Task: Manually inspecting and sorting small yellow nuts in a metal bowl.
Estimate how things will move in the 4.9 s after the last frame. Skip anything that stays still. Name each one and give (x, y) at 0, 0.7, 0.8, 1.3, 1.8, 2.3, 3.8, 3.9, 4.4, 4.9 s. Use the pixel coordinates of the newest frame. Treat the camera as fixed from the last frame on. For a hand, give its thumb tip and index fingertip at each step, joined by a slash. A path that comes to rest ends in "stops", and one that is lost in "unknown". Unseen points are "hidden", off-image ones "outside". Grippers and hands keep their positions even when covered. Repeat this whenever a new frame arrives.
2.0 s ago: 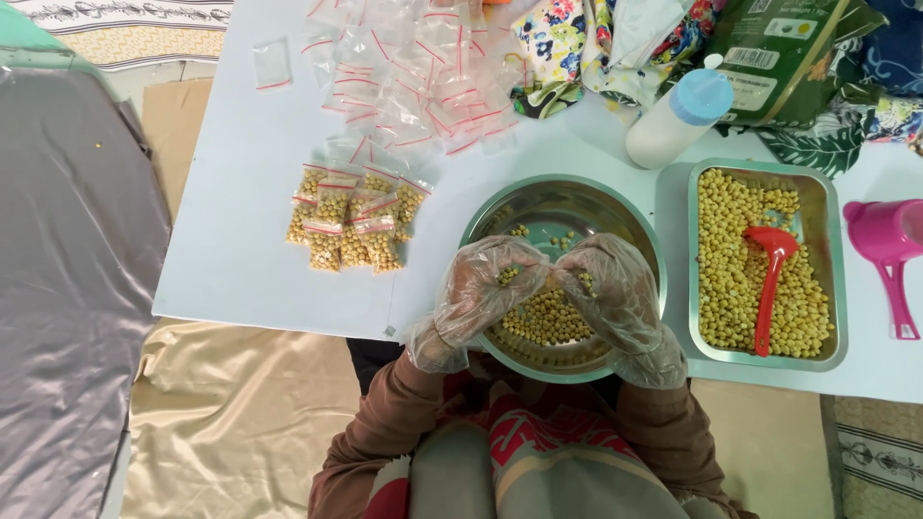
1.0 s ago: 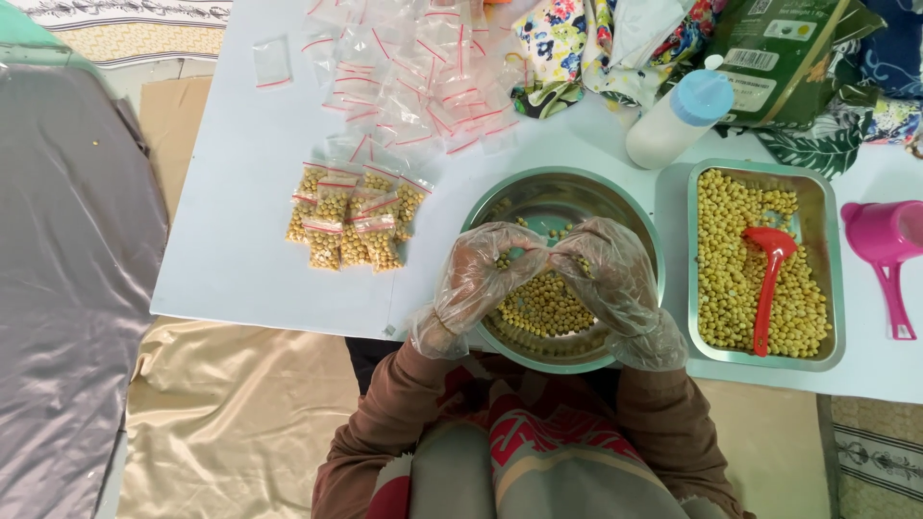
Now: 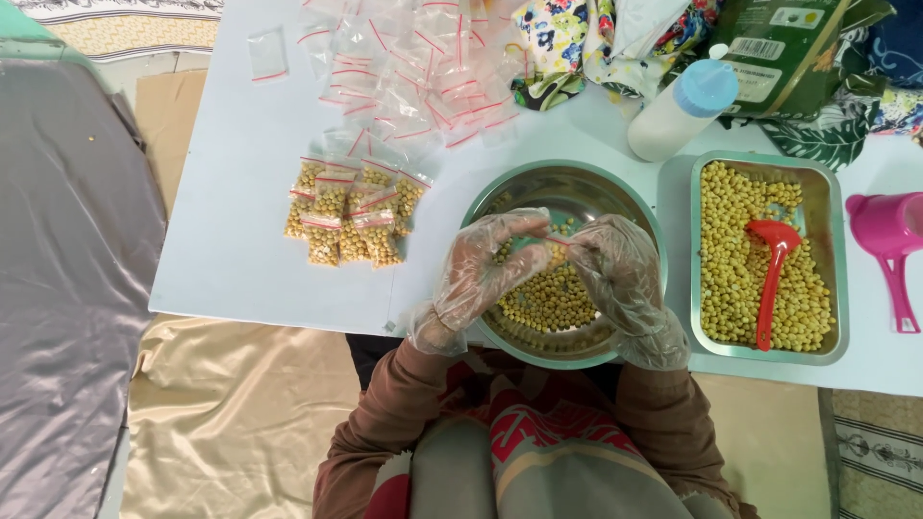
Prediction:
small zip bag filled with yellow nuts: (555, 251) (554, 258) (555, 260) (555, 255) (546, 255) (551, 263) (390, 257) (362, 260) (368, 245) (346, 255)
left hand: (552, 242)/(548, 219) (560, 259)/(552, 236) (557, 259)/(550, 242) (551, 249)/(543, 240) (530, 233)/(534, 230) (552, 248)/(544, 233) (382, 275)/(313, 237) (389, 272)/(317, 238) (402, 254)/(346, 215) (416, 256)/(348, 211)
right hand: (561, 253)/(569, 240) (557, 261)/(562, 253) (556, 263)/(563, 254) (556, 259)/(562, 237) (560, 256)/(569, 254) (551, 264)/(559, 257) (424, 228)/(431, 222) (392, 236)/(401, 233) (376, 233)/(376, 207) (422, 240)/(414, 208)

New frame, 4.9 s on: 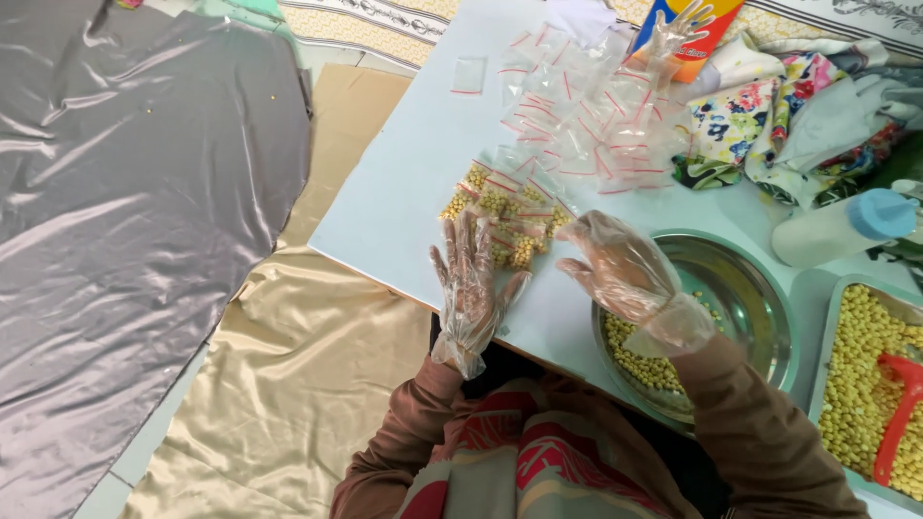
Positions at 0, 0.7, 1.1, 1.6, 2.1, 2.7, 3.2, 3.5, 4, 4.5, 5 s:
clear zip bag with red seal: hidden hidden hidden hidden hidden hidden (600, 156) (644, 195) (657, 286) (684, 305) (696, 306)
left hand: (528, 278)/(488, 221) (674, 313)/(690, 265) (672, 283)/(685, 252) (613, 235)/(616, 216) (601, 228)/(597, 209) (596, 225)/(588, 204) (594, 224)/(575, 195) (646, 252)/(602, 194) (692, 298)/(704, 256) (703, 318)/(696, 272) (688, 326)/(701, 271)
right hand: (555, 263)/(555, 233) (727, 289)/(743, 264) (722, 288)/(734, 253) (642, 224)/(649, 201) (579, 167)/(591, 158) (574, 159)/(591, 157) (604, 155)/(599, 159) (653, 209)/(646, 218) (681, 287)/(667, 286) (709, 308)/(706, 286) (725, 327)/(711, 314)

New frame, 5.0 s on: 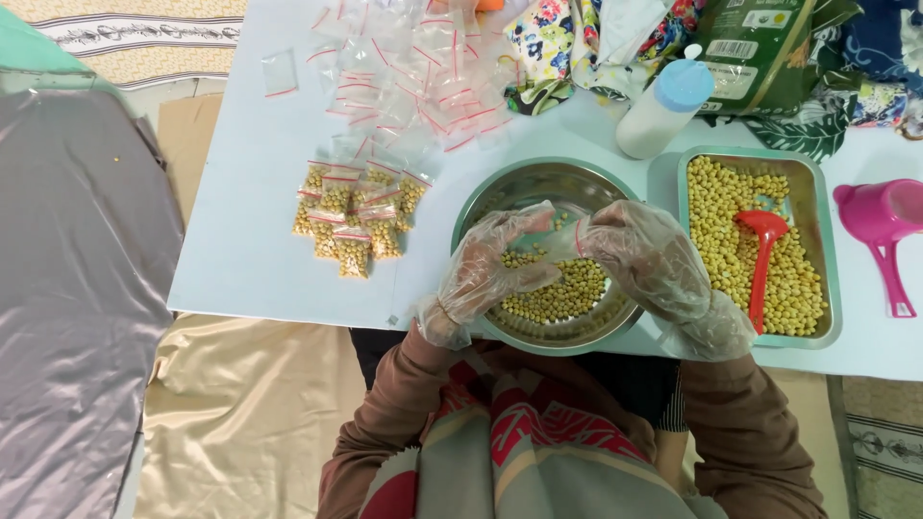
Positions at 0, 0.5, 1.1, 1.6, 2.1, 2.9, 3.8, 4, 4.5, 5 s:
clear zip bag with red seal: (560, 241) (535, 259) (533, 232) (516, 219) (529, 236) (551, 229) (551, 242) (550, 237) (532, 251) (511, 238)
left hand: (556, 263)/(552, 205) (551, 289)/(553, 241) (552, 252)/(532, 203) (538, 232)/(523, 190) (553, 249)/(540, 202) (536, 235)/(528, 196) (524, 223)/(531, 208) (559, 263)/(537, 193) (549, 263)/(542, 209) (540, 241)/(524, 200)
right hand: (589, 252)/(581, 242) (575, 267)/(539, 244) (553, 237)/(556, 201) (520, 258)/(514, 214) (565, 267)/(566, 242) (569, 244)/(560, 233) (570, 262)/(574, 237) (560, 284)/(569, 243) (535, 261)/(531, 237) (565, 260)/(564, 216)

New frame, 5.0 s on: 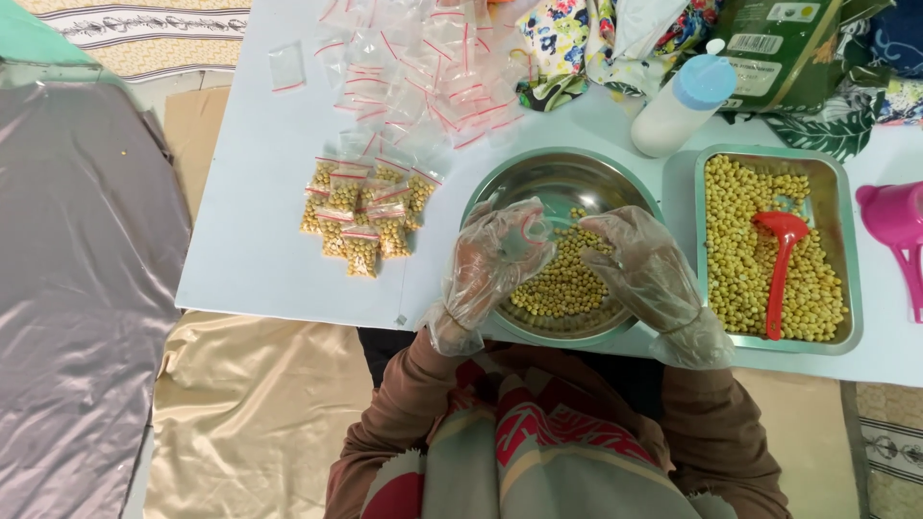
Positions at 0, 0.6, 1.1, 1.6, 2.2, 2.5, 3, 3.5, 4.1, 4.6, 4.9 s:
left hand: (553, 241)/(538, 200) (552, 259)/(542, 207) (563, 266)/(548, 215) (540, 243)/(540, 193) (547, 236)/(531, 194) (548, 233)/(534, 192) (560, 243)/(542, 194) (556, 255)/(553, 201) (560, 263)/(554, 210) (558, 244)/(536, 201) (557, 241)/(538, 215)
right hand: (579, 260)/(578, 215) (563, 235)/(561, 208) (565, 241)/(562, 211) (581, 235)/(566, 220) (569, 238)/(559, 213) (537, 275)/(531, 230) (559, 279)/(558, 258) (553, 249)/(544, 233) (554, 258)/(548, 248) (564, 228)/(575, 197) (524, 297)/(512, 225)

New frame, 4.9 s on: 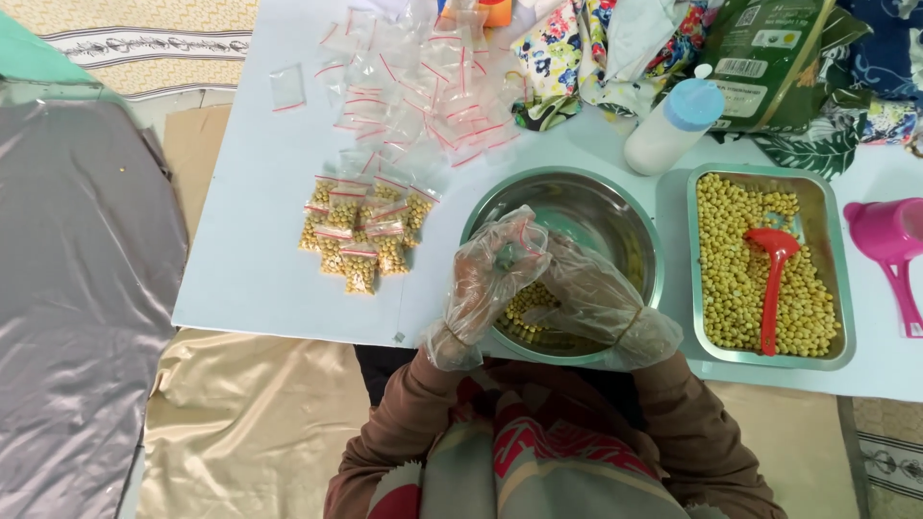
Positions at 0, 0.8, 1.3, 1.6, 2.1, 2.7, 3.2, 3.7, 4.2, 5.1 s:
clear zip bag with red seal: (516, 249) (533, 269) (532, 264) (521, 258) (518, 258) (516, 257) (528, 259) (530, 263) (525, 261) (519, 259)
left hand: (555, 255)/(536, 230) (562, 294)/(552, 240) (558, 286)/(554, 244) (553, 273)/(543, 231) (563, 267)/(541, 229) (561, 255)/(540, 223) (556, 268)/(548, 232) (561, 288)/(553, 244) (553, 281)/(548, 241) (547, 267)/(543, 225)
right hand: (522, 311)/(511, 240) (562, 262)/(558, 240) (562, 269)/(552, 257) (575, 247)/(578, 219) (538, 293)/(529, 261) (523, 297)/(519, 270) (575, 268)/(565, 245) (566, 275)/(556, 260) (570, 271)/(578, 231) (550, 314)/(560, 272)

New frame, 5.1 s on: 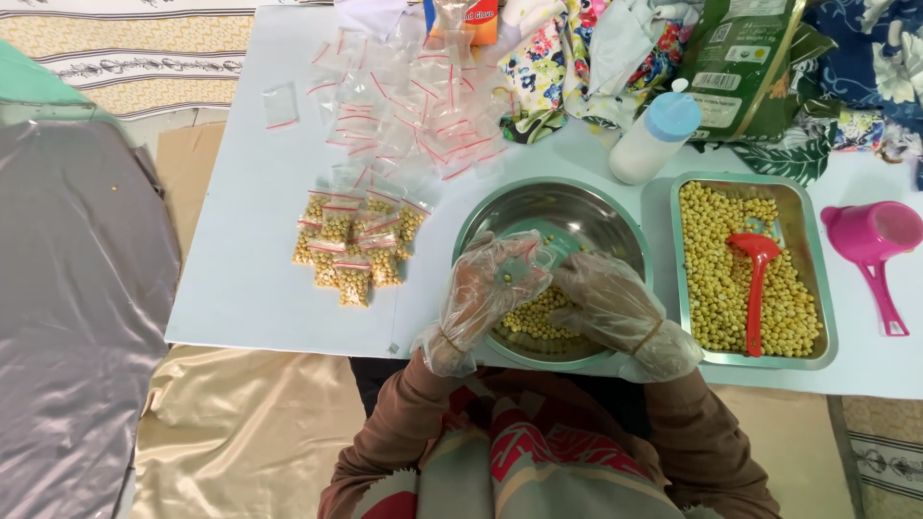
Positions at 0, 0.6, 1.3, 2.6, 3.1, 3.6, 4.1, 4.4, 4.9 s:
right hand: (546, 323)/(554, 282) (534, 335)/(538, 274) (572, 327)/(572, 281) (560, 300)/(551, 279) (555, 270)/(543, 257) (566, 300)/(568, 261) (548, 302)/(558, 288) (569, 269)/(560, 261) (549, 245)/(539, 231)

